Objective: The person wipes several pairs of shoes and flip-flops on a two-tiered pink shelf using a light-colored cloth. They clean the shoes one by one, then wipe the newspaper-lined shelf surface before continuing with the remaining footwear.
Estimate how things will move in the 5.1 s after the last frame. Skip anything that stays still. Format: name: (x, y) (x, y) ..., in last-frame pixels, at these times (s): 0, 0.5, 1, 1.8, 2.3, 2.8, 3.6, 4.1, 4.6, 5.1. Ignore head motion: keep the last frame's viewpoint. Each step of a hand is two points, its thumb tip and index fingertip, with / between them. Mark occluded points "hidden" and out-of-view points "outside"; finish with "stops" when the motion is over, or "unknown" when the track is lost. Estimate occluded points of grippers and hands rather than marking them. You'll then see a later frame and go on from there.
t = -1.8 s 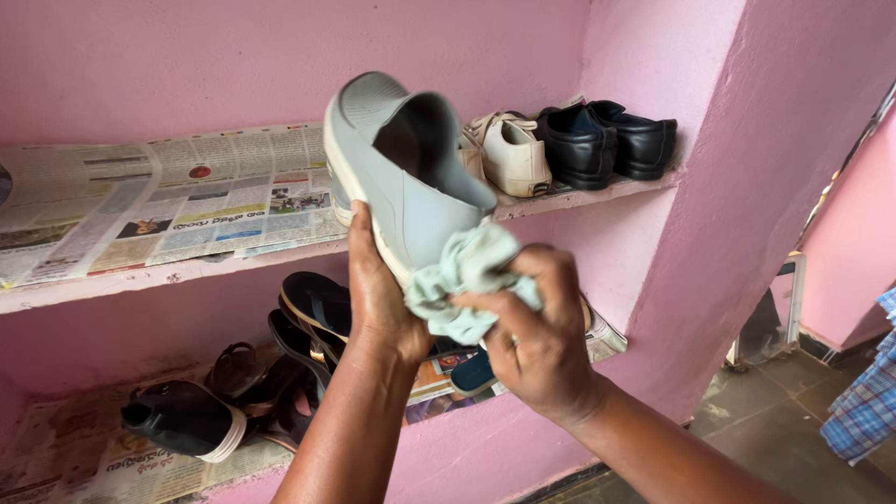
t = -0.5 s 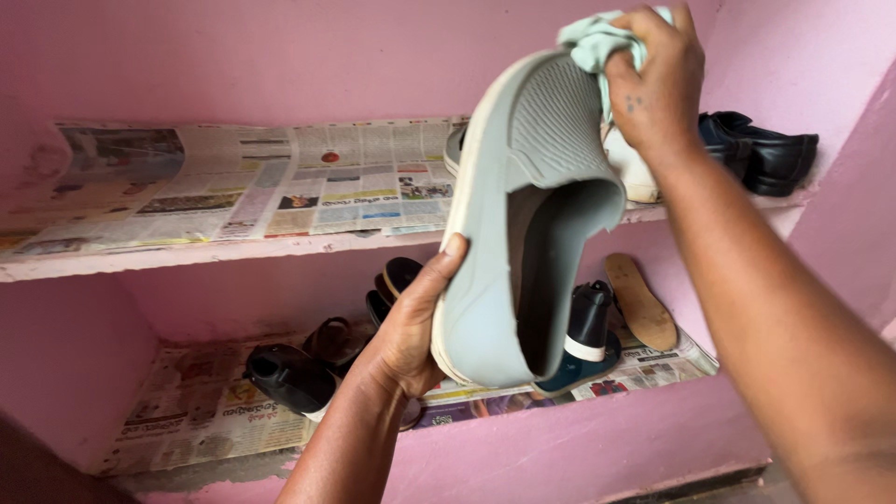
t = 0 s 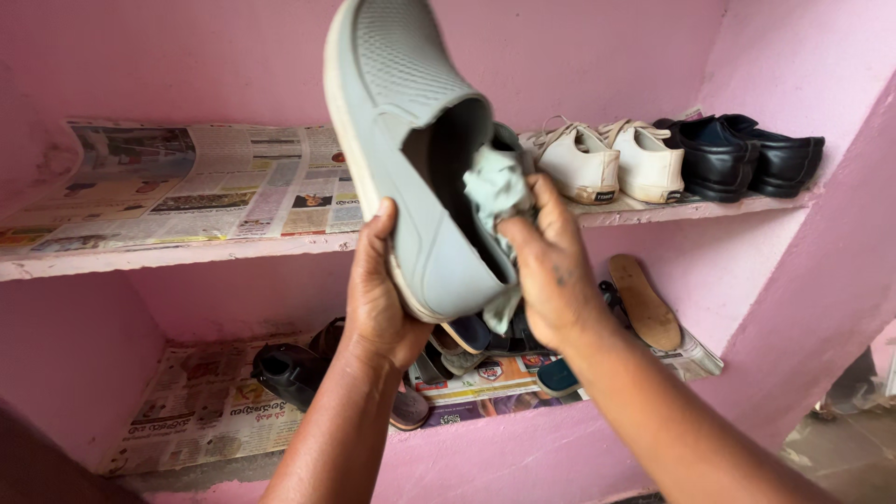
grey slip-on shoe: (417, 154) (369, 150) (414, 161) (429, 159) (442, 167) (450, 179) stops
pale green cloth: (497, 196) (486, 292) (467, 208) (482, 194) (540, 209) (498, 335) (613, 346) (726, 418) outside (736, 420)
black high-top sneaker: (610, 301) (610, 301) (610, 301) (610, 301) (610, 301) (610, 301) (593, 323) (675, 331) (713, 377) (762, 342)
left hand: (380, 205)/(436, 197) (323, 166)/(376, 160) (383, 166)/(428, 172) (447, 184)/(410, 148) (460, 209)/(424, 142) (472, 288)/(492, 311) (575, 309)/(567, 326) (635, 332)/(629, 362) (686, 362)/(658, 378) (687, 339)/(673, 369)
right hand: (497, 217)/(494, 184) (478, 266)/(488, 243) (440, 188)/(448, 152) (460, 179)/(461, 131) (524, 187)/(531, 184) (495, 333)/(504, 317) (599, 327)/(613, 308) (725, 375)/(729, 368) outside (743, 409)/(720, 374)

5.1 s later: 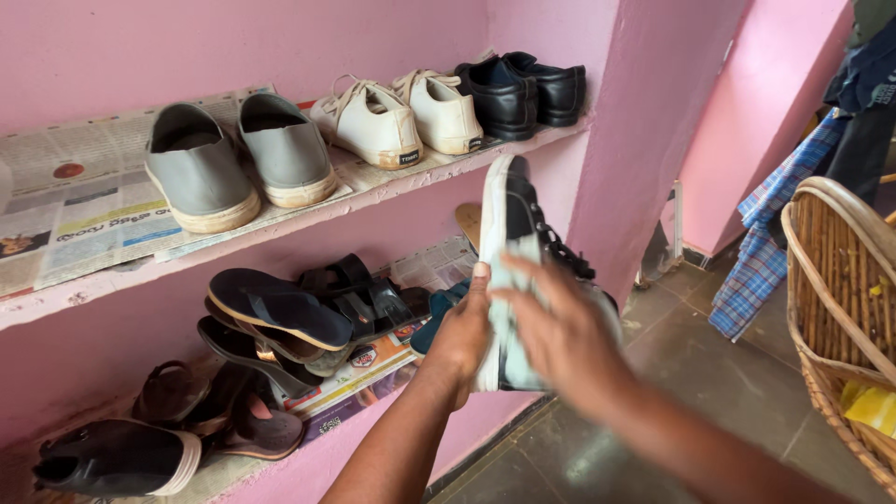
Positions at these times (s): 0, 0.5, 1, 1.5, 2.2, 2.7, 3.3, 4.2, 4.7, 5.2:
pale green cloth: (521, 329) (508, 243) (567, 109) (520, 241) (623, 197) (600, 79) (632, 215) (581, 226) (664, 137) (562, 173)
black high-top sneaker: (532, 252) (517, 217) (583, 268) (537, 210) (570, 231) (624, 224) (538, 137) (540, 129) (630, 175) (627, 260)
left hand: (478, 268)/(485, 295) (463, 236)/(479, 270) (521, 252)/(513, 267) (480, 234)/(493, 263) (477, 231)/(516, 252) (517, 226)/(570, 240) (459, 183)/(506, 158) (461, 174)/(524, 179) (538, 177)/(616, 189) (561, 240)/(570, 270)
right hand: (524, 317)/(501, 293) (508, 282)/(504, 240) (569, 122)/(562, 104) (522, 261)/(513, 245) (644, 208)/(636, 212) (604, 81)/(593, 58) (630, 242)/(648, 182) (574, 271)/(566, 254) (651, 142)/(648, 122) (566, 170)/(548, 160)

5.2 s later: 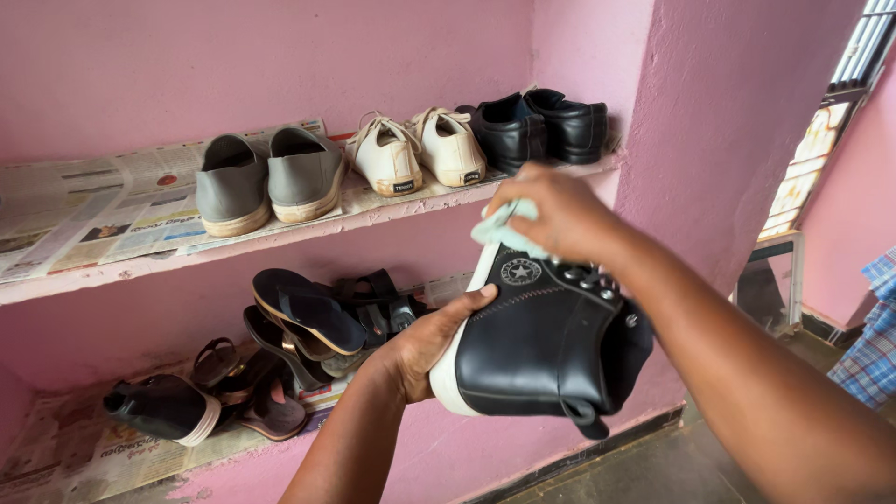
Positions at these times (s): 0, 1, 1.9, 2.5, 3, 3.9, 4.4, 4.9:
pale green cloth: (507, 227) hidden (488, 210) (352, 270) (422, 178) (331, 350) (47, 333) (59, 259)
black high-top sneaker: (539, 322) (499, 268) (395, 234) (325, 272) (312, 349) (106, 200) outside outside
left hand: (487, 292)/(511, 325) (439, 267)/(479, 287) (322, 228)/(404, 239) (292, 272)/(315, 281) (266, 312)/(286, 323) (63, 244)/(78, 214) outside outside
right hand: (511, 225)/(494, 214) (535, 222)/(523, 212) (458, 222)/(457, 195) (353, 289)/(334, 246) (403, 163)/(393, 157) (340, 296)/(313, 308) (9, 337)/(23, 216) (8, 240)/(44, 159)

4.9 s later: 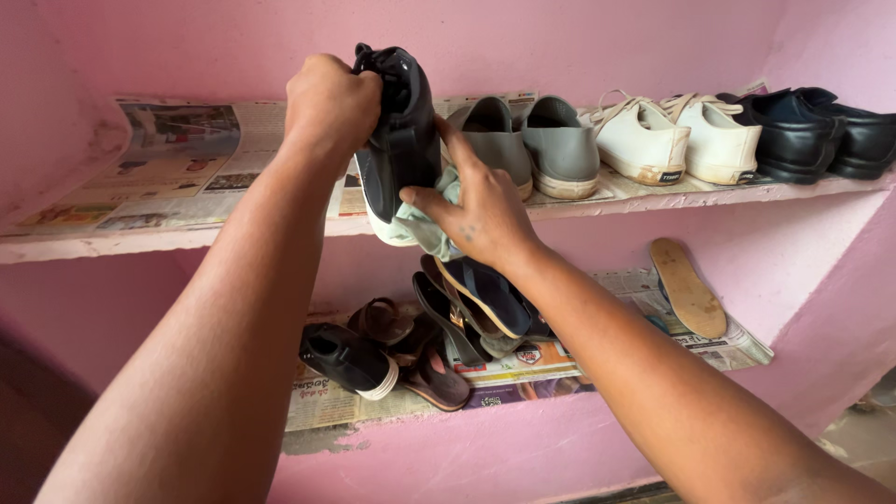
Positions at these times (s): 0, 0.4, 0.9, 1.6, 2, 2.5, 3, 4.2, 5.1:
pale green cloth: (431, 221) (442, 206) (436, 247) (476, 330) (508, 381) (416, 399) (349, 391) (816, 409) (833, 269)
black high-top sneaker: (396, 147) (408, 151) (415, 146) (422, 155) stops
black high-top sneaker: (347, 360) (347, 360) (347, 360) (347, 360) (347, 360) (347, 360) (324, 377) (664, 401) (817, 410)
left hand: (365, 80)/(361, 108) (381, 87)/(379, 106) (421, 190)/(394, 166) (482, 322)/(447, 289) (523, 395)/(479, 374) (438, 415)/(386, 401) (345, 398)/(294, 385) (628, 408)/(607, 388) (789, 384)/(756, 355)
right hand: (400, 196)/(436, 112) (414, 176)/(438, 118) (427, 218)/(455, 181) (475, 325)/(474, 316) (499, 380)/(501, 376) (403, 387)/(396, 364) (341, 380)/(336, 361) (820, 361)/(791, 355) (844, 303)/(846, 265)

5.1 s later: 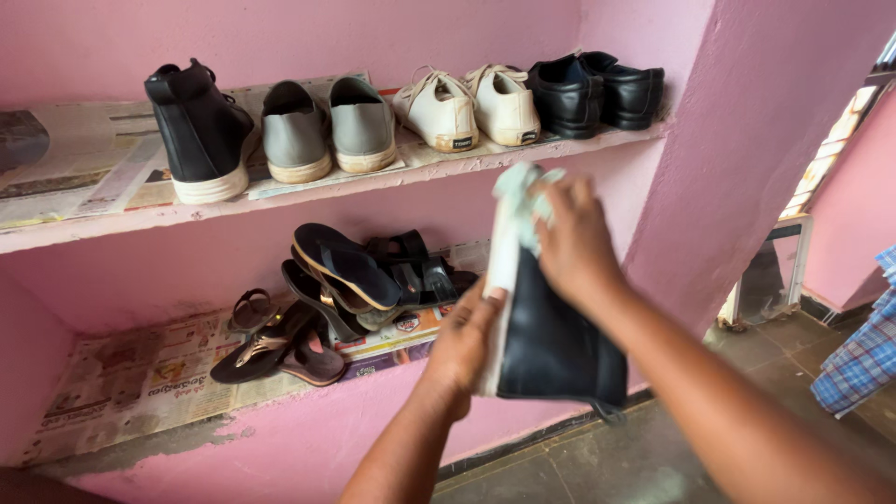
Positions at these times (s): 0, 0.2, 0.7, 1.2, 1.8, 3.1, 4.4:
pale green cloth: (528, 199) (521, 323) (580, 164) (546, 327) (618, 147) (571, 328) (473, 273)
black high-top sneaker: (549, 315) (510, 246) (582, 296) (537, 242) (598, 264) (522, 239) (517, 269)
left hand: (498, 295)/(497, 278) (467, 264)/(470, 248) (537, 280)/(532, 262) (490, 250)/(494, 239) (529, 263)/(549, 259) (473, 251)/(514, 247) (468, 290)/(471, 273)
right hand: (539, 226)/(535, 194) (519, 361)/(506, 337) (591, 164)/(590, 139) (547, 359)/(531, 338) (620, 167)/(609, 132) (582, 324)/(589, 273) (487, 314)/(474, 274)

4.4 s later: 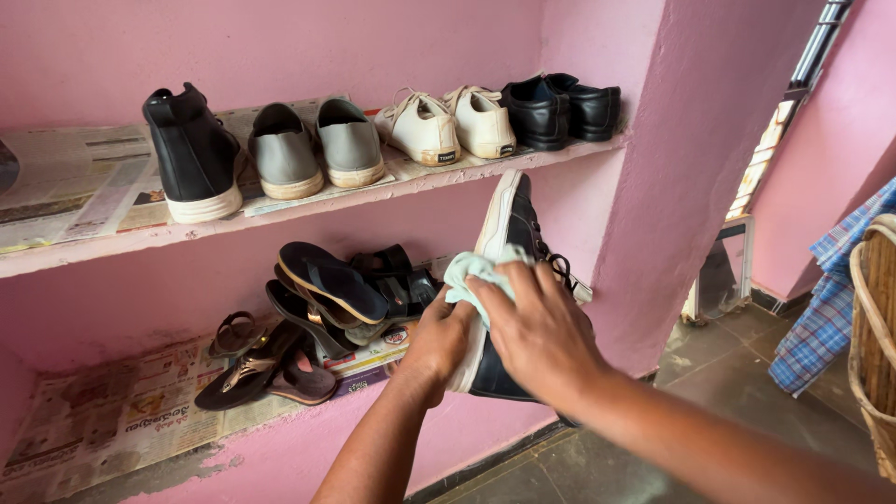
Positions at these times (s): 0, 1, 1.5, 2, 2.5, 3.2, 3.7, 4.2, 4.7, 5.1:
pale green cloth: (479, 277) (603, 334) (594, 293) (583, 240) (565, 207) (638, 137) (603, 285) (575, 404) (400, 284) (101, 234)
black high-top sneaker: (515, 273) (515, 238) (556, 244) (538, 266) (521, 242) (545, 287) (561, 279) (501, 240) (271, 169) outside
left hand: (472, 295)/(470, 281) (446, 251)/(483, 256) (509, 252)/(519, 254) (533, 250)/(524, 230) (494, 236)/(499, 222) (499, 288)/(510, 280) (523, 272)/(525, 262) (468, 245)/(463, 234) (220, 174)/(211, 163) outside
right hand: (494, 314)/(480, 278) (614, 285)/(591, 274) (582, 243)/(570, 236) (572, 286)/(571, 237) (576, 233)/(574, 205) (642, 144)/(636, 135) (566, 243)/(555, 256) (549, 388)/(549, 395) (370, 294)/(368, 178) (59, 229)/(3, 87)

